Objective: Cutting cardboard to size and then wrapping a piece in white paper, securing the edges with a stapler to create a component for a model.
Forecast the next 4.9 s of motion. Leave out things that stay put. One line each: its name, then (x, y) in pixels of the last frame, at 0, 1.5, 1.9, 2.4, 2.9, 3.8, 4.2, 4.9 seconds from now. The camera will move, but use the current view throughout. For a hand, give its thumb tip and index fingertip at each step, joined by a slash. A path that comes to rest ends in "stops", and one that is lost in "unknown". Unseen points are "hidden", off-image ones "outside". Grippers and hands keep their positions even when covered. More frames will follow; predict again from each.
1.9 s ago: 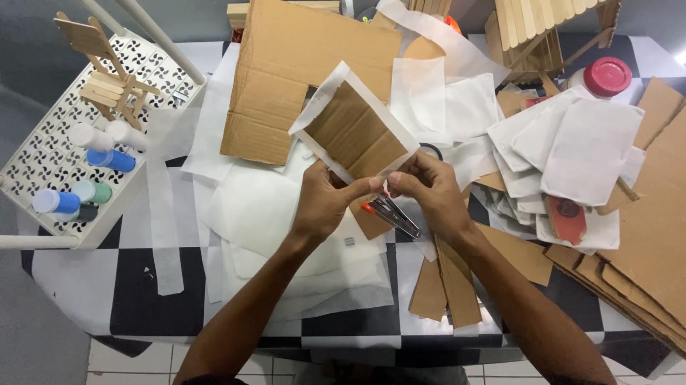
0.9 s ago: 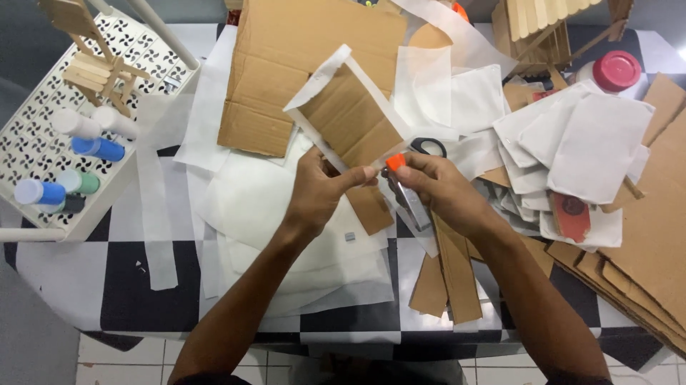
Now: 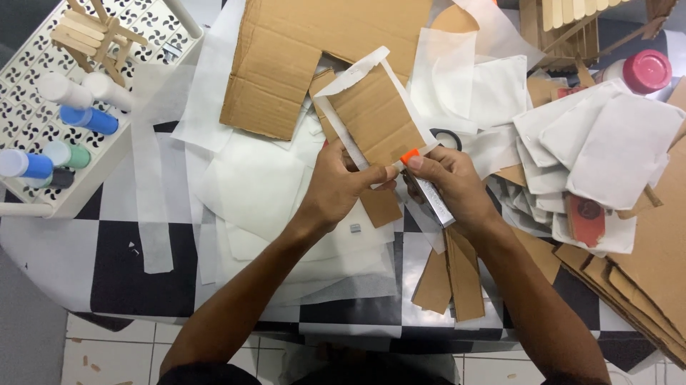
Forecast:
cardboard rectangle wrapped in white paper: (374, 115) (396, 95) (388, 98) (388, 103) (390, 108) (398, 88) (413, 78) (434, 102)
orange and metal stapler: (427, 186) (462, 152) (458, 159) (458, 169) (456, 168) (412, 205) (435, 194) (489, 152)
left hand: (409, 170)/(393, 143) (407, 164)/(393, 133) (403, 161)/(382, 128) (407, 165)/(384, 128) (410, 164)/(382, 125) (406, 165)/(391, 139) (387, 147)/(374, 128) (402, 157)/(393, 133)
right hand: (409, 161)/(406, 173) (411, 158)/(436, 134) (408, 161)/(435, 141) (413, 157)/(433, 148) (408, 163)/(428, 153) (394, 183)/(402, 180) (404, 173)/(418, 167) (440, 141)/(474, 133)

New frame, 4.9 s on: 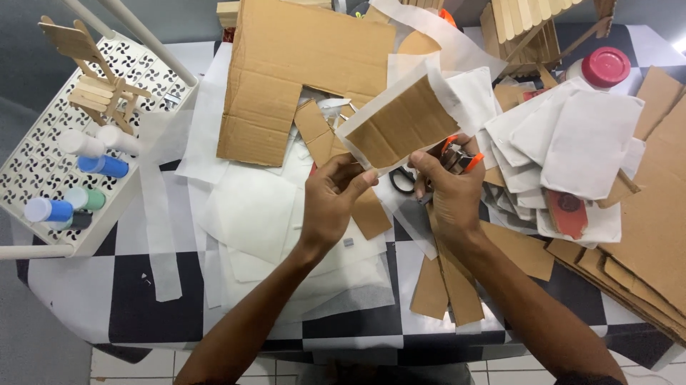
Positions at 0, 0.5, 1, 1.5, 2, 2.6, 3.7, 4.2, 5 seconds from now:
cardboard rectangle wrapped in white paper: (402, 120) (400, 129) (376, 121) (392, 132) (367, 122) (379, 136) (378, 133) (350, 120) (340, 138)
orange and metal stapler: (457, 159) (452, 170) (427, 170) (448, 173) (397, 203) (411, 192) (411, 191) (450, 156) (423, 172)
left hand: (378, 172)/(370, 151) (387, 179)/(364, 157) (355, 161)/(341, 144) (379, 173)/(362, 156) (353, 160)/(339, 148) (364, 170)/(350, 161) (364, 168)/(349, 158) (330, 153)/(316, 144) (376, 171)/(368, 160)
right hand: (412, 153)/(443, 143) (406, 162)/(437, 152) (392, 172)/(410, 153) (409, 161)/(433, 155) (386, 188)/(380, 178) (396, 159)/(396, 179) (399, 164)/(392, 179) (412, 152)/(435, 139) (389, 171)/(404, 159)

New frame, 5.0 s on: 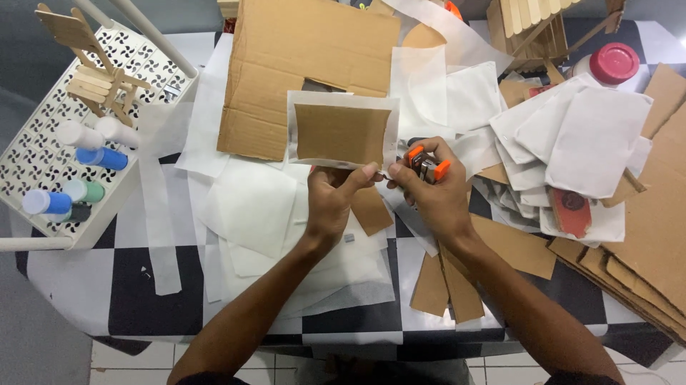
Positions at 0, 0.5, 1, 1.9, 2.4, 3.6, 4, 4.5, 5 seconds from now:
cardboard rectangle wrapped in white paper: (342, 132) (335, 133) (354, 130) (359, 115) (361, 126) (353, 133) (357, 133) (341, 117) (361, 124)
orange and metal stapler: (426, 167) (411, 183) (408, 194) (414, 184) (428, 170) (405, 196) (409, 197) (405, 180) (446, 157)
left hand: (378, 166)/(370, 154) (366, 163)/(359, 159) (376, 174)/(369, 163) (375, 170)/(372, 165) (391, 175)/(375, 160) (384, 170)/(372, 170) (380, 170)/(376, 172) (356, 155)/(359, 158) (363, 161)/(364, 154)
right hand: (391, 165)/(407, 154) (382, 174)/(387, 162) (391, 182)/(390, 178) (386, 175)/(393, 163) (392, 171)/(410, 156) (385, 166)/(387, 180) (384, 167)/(394, 183) (409, 156)/(398, 158) (408, 156)/(428, 139)

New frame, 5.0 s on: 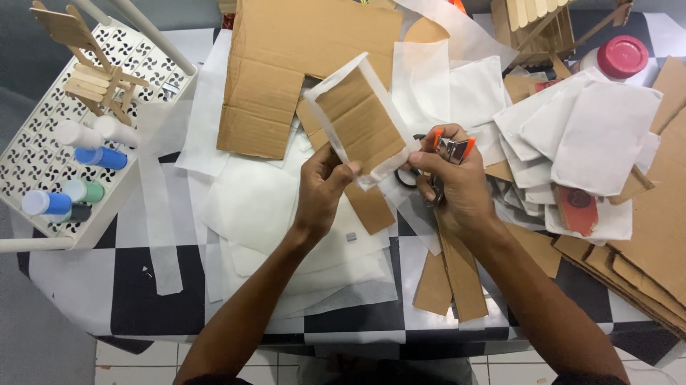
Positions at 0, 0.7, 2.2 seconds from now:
cardboard rectangle wrapped in white paper: (361, 121) (353, 125) (355, 146)
orange and metal stapler: (448, 153) (426, 167) (450, 159)
left hand: (363, 158)/(364, 151) (390, 162)/(365, 134) (381, 172)/(389, 176)
right hand: (409, 153)/(429, 135) (390, 170)/(413, 152) (406, 156)/(427, 147)

